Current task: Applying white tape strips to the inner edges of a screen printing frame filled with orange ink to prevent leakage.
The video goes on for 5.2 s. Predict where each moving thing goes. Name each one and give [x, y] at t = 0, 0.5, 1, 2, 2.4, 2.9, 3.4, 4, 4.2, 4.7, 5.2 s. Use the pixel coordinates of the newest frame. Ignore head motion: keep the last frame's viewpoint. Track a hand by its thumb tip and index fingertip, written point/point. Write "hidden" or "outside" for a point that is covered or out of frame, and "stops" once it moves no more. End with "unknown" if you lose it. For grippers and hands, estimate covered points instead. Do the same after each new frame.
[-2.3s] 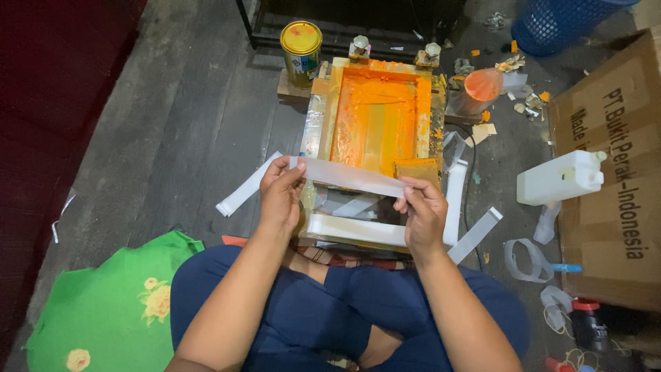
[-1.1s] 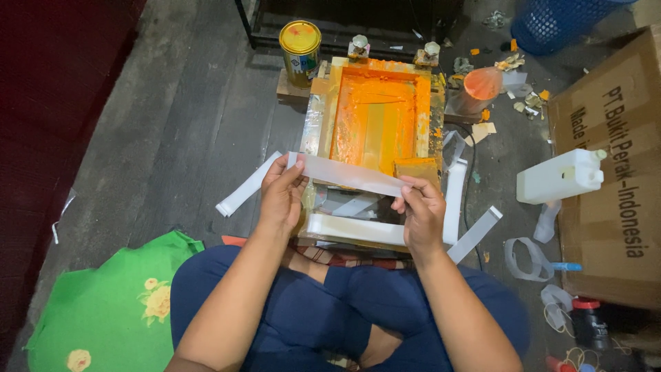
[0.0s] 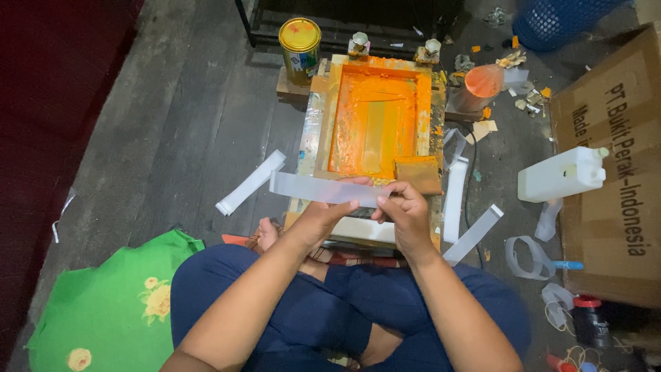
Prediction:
translucent white strip: [330, 191] [330, 195] [330, 199] [330, 201] [337, 202] [342, 202] [345, 202] [356, 203] [360, 203] [368, 202] [376, 201]
left hand: [359, 203]/[363, 177] [361, 212]/[373, 193] [368, 208]/[383, 200] [366, 213]/[372, 201] [365, 212]/[371, 198] [362, 209]/[366, 193] [359, 207]/[364, 192] [357, 204]/[362, 189] [357, 204]/[362, 189] [355, 202]/[360, 185] [354, 201]/[359, 184]
right hand: [380, 199]/[385, 189] [370, 201]/[377, 204] [364, 204]/[362, 215] [376, 209]/[386, 226] [382, 215]/[398, 225] [392, 217]/[405, 225] [395, 219]/[398, 228] [411, 215]/[408, 221] [414, 215]/[409, 222] [423, 211]/[426, 217] [431, 207]/[436, 214]

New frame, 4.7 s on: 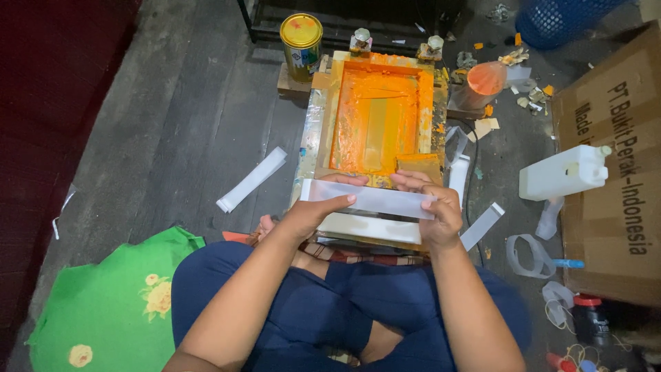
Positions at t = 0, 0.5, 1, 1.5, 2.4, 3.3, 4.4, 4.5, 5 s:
translucent white strip: [369, 199] [377, 198] [390, 197] [391, 193] [360, 178] [282, 185] [259, 178] [260, 178] [264, 182]
left hand: [356, 199]/[362, 182] [355, 198]/[360, 181] [356, 198]/[361, 179] [354, 195]/[356, 177] [310, 175]/[307, 166] [247, 199]/[246, 192] [235, 200]/[231, 189] [232, 204]/[229, 193] [240, 200]/[233, 194]
right hand: [425, 208]/[427, 215] [433, 204]/[437, 211] [448, 202]/[450, 208] [447, 197]/[444, 203] [406, 186]/[407, 183] [321, 182]/[318, 179] [277, 155]/[275, 147] [280, 155]/[278, 147] [286, 164]/[281, 147]

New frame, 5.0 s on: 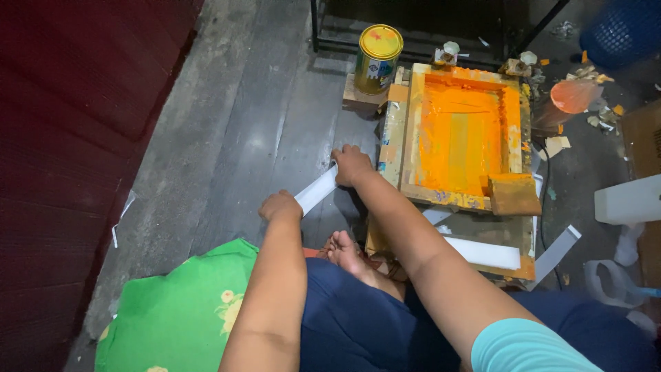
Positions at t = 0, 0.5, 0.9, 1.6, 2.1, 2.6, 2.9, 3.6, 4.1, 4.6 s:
left hand: [289, 208]/[281, 201] [294, 211]/[280, 200] [291, 211]/[283, 205] [289, 210]/[288, 207] [292, 210]/[290, 204] [293, 211]/[287, 202] [293, 212]/[289, 206] [289, 211]/[288, 211] [291, 211]/[289, 210] [303, 209]/[290, 204]

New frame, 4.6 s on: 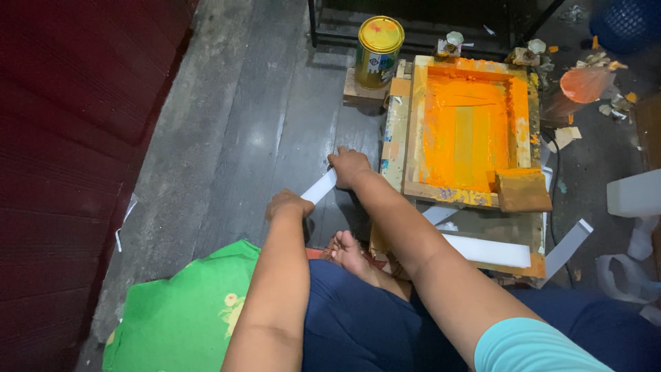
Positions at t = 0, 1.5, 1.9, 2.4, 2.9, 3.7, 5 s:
translucent white strip: [317, 189] [318, 189] [318, 190] [318, 190] [319, 190] [318, 193] [327, 200]
thick stack of white strips: [480, 250] [480, 250] [480, 250] [480, 250] [480, 250] hidden [455, 246]
left hand: [303, 210]/[289, 204] [295, 214]/[290, 207] [297, 214]/[289, 207] [300, 212]/[289, 205] [302, 209]/[287, 201] [296, 200]/[286, 192] [463, 281]/[460, 224]
right hand: [344, 175]/[333, 162] [342, 174]/[335, 161] [343, 173]/[336, 161] [342, 173]/[336, 162] [341, 175]/[336, 162] [334, 176]/[332, 155] [476, 260]/[472, 216]

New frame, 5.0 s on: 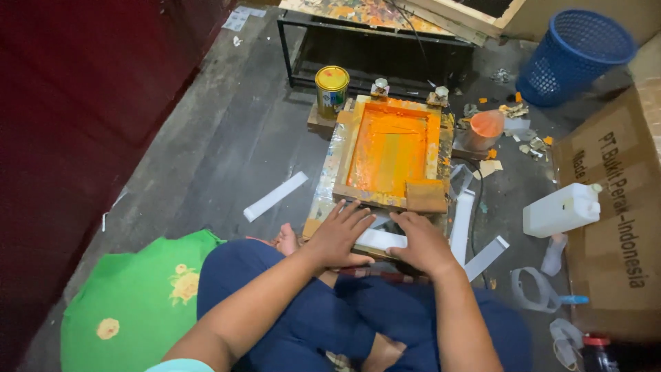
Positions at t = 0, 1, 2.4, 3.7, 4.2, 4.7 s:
left hand: [373, 262]/[374, 217] [361, 248]/[356, 227] stops
right hand: [391, 250]/[391, 215] [388, 252]/[388, 233] stops

